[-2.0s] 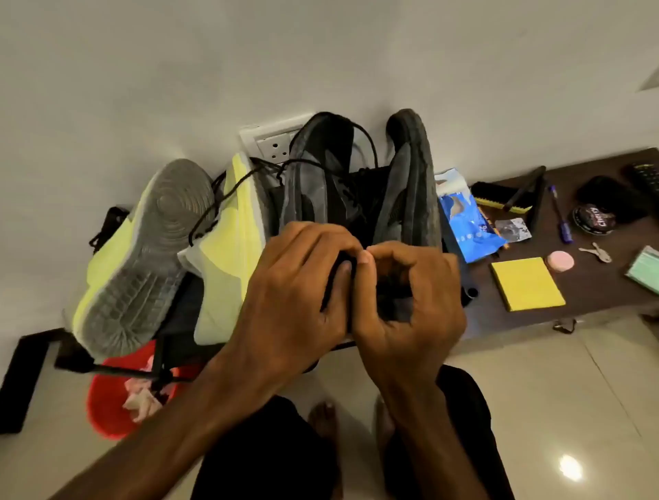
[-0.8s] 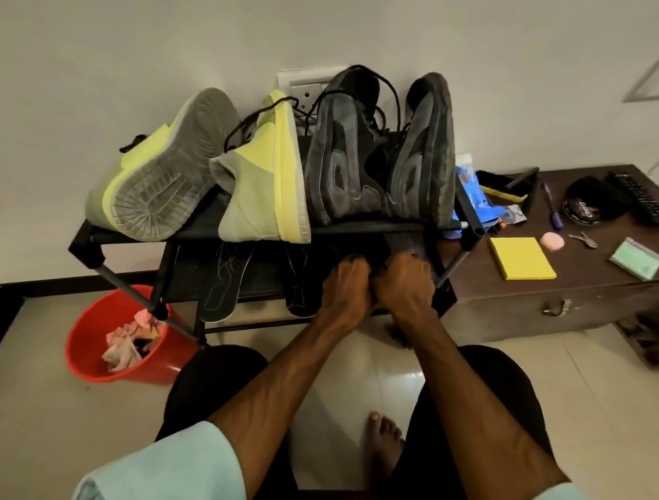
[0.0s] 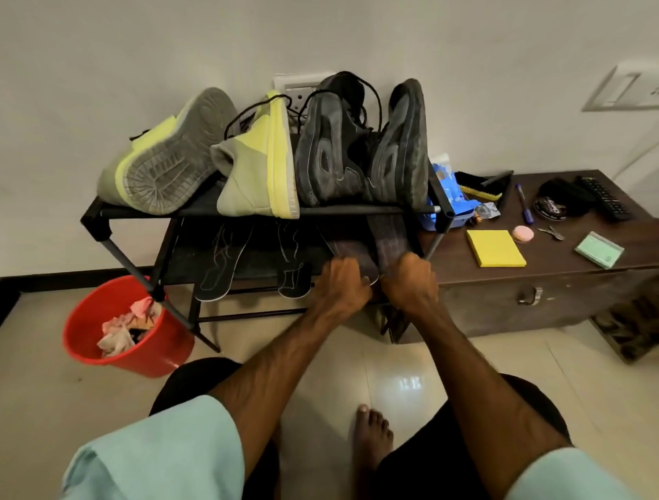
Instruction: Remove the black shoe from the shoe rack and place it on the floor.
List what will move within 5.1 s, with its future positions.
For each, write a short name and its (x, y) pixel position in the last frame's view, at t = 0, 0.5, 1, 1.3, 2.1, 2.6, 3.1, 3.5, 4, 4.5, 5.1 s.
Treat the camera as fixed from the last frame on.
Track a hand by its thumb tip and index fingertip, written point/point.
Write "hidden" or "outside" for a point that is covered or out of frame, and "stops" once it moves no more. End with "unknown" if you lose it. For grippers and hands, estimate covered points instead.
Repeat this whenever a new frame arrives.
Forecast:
black and grey sneaker: (332, 144) (332, 144) (332, 144) (332, 144) (332, 144) (335, 126) (344, 131) (397, 41) (584, 207) (575, 384) (488, 395)
black and grey sneaker: (399, 146) (399, 146) (399, 146) (399, 146) (399, 146) (405, 123) (431, 124) (494, 82) outside (646, 400) (530, 420)
left hand: (369, 277)/(355, 272) (362, 263)/(347, 247) (356, 265)/(335, 265) (361, 263)/(349, 276) (368, 250)/(359, 256) (360, 198)/(358, 144) (354, 184)/(340, 151) (422, 138)/(383, 103) outside/(599, 277) (645, 441)/(574, 410) (498, 431)/(480, 400)
right hand: (385, 276)/(397, 274) (389, 267)/(394, 265) (400, 279)/(409, 282) (396, 272)/(404, 283) (386, 246)/(395, 232) (360, 201)/(377, 144) (406, 165)/(409, 147) (467, 178)/(503, 154) outside (616, 444)/(652, 436) (517, 458)/(532, 453)

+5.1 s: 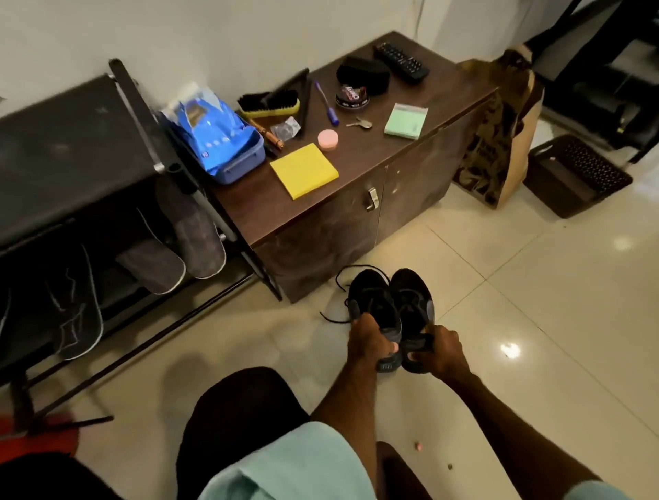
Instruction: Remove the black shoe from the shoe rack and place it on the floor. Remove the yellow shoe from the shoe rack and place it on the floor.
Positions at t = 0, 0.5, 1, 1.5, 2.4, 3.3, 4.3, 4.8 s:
black and grey sneaker: (373, 312) (368, 310) (351, 354) (351, 354) hidden hidden hidden hidden
black and grey sneaker: (413, 314) (406, 312) (397, 359) (397, 359) hidden hidden hidden hidden
left hand: (386, 344)/(367, 322) (380, 351)/(364, 334) (364, 276)/(348, 265) outside outside outside unknown
right hand: (412, 356)/(422, 344) (416, 369)/(413, 357) (373, 299)/(366, 295) (30, 263)/(24, 256) outside outside unknown

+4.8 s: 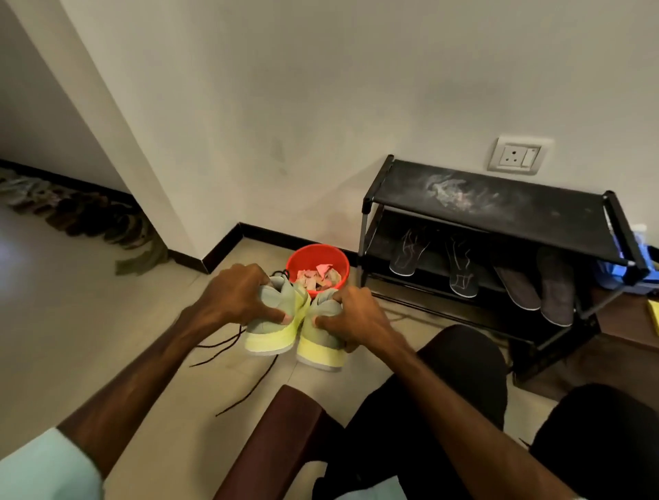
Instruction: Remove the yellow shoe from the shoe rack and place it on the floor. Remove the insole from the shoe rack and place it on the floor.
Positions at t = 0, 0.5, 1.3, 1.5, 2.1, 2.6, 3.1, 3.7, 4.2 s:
yellow and grey sneaker: (276, 314) (305, 337) (312, 352) (310, 352) (310, 355) (310, 354) (312, 370) stops
yellow and grey sneaker: (323, 328) (337, 349) (344, 346) (342, 349) (343, 360) (341, 358) (343, 365) stops
left hand: (292, 321)/(270, 300) (310, 346)/(297, 338) (313, 369)/(304, 368) (310, 371)/(303, 368) (300, 387)/(295, 377) (302, 391)/(301, 381) (332, 314)/(329, 317) (415, 282)/(416, 283) (454, 275)/(458, 278)
right hand: (315, 320)/(328, 312) (338, 342)/(334, 336) (343, 336)/(344, 335) (342, 339)/(348, 341) (343, 377)/(351, 372) (340, 393)/(337, 385) (348, 311)/(345, 310) (440, 287)/(431, 282) (514, 291)/(505, 286)

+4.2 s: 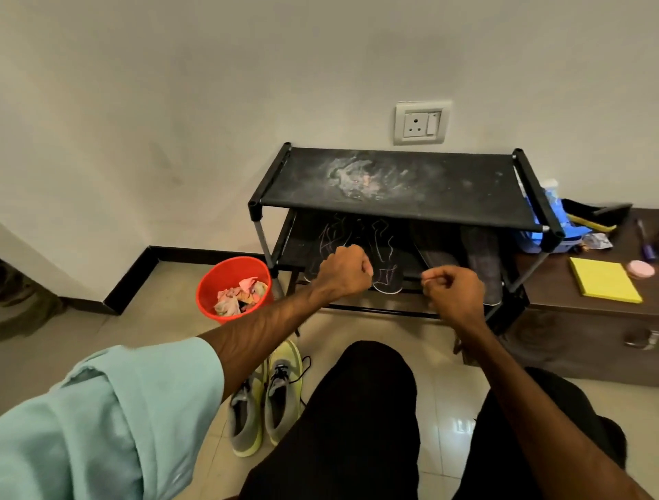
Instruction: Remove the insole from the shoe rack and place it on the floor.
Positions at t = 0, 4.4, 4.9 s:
plain grey insole: (437, 247) hidden (415, 375)
plain grey insole: (484, 260) hidden (432, 417)

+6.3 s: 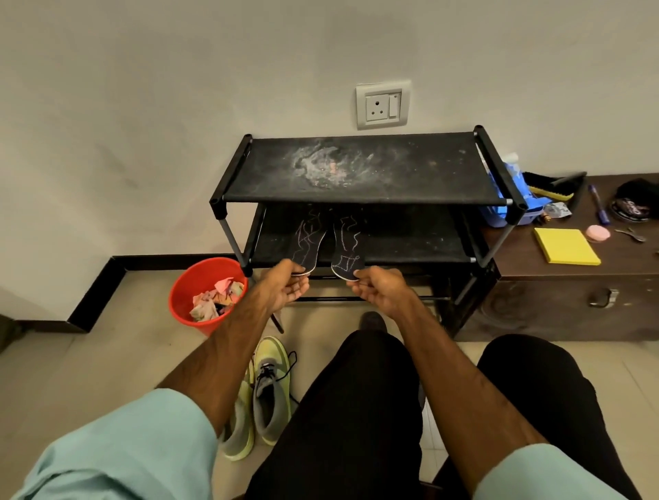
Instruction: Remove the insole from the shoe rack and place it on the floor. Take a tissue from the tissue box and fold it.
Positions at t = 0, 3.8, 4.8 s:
black insole with white markings: (306, 244) hidden (336, 303)
left hand: (303, 274)/(307, 275) (506, 256)/(513, 252) (522, 168)/(525, 167)
right hand: (356, 277)/(354, 279) (514, 245)/(510, 241) (527, 181)/(530, 174)

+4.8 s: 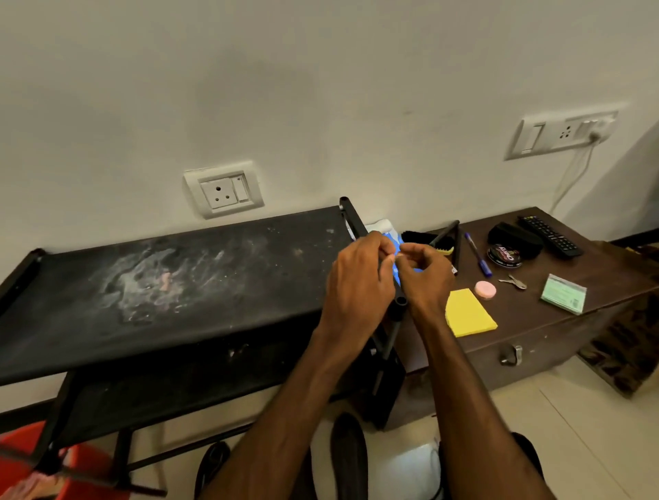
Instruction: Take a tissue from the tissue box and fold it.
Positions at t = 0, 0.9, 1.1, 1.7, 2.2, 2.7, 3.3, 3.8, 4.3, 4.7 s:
left hand: (388, 257)/(391, 255) (371, 260)/(374, 257) stops
right hand: (403, 256)/(404, 247) (390, 247)/(391, 251) (390, 246)/(386, 250) (397, 253)/(392, 251) (393, 245)/(391, 247) (392, 246)/(392, 248) (404, 239)/(405, 241) (411, 236)/(412, 241) (411, 234)/(410, 240) (404, 239)/(408, 236)

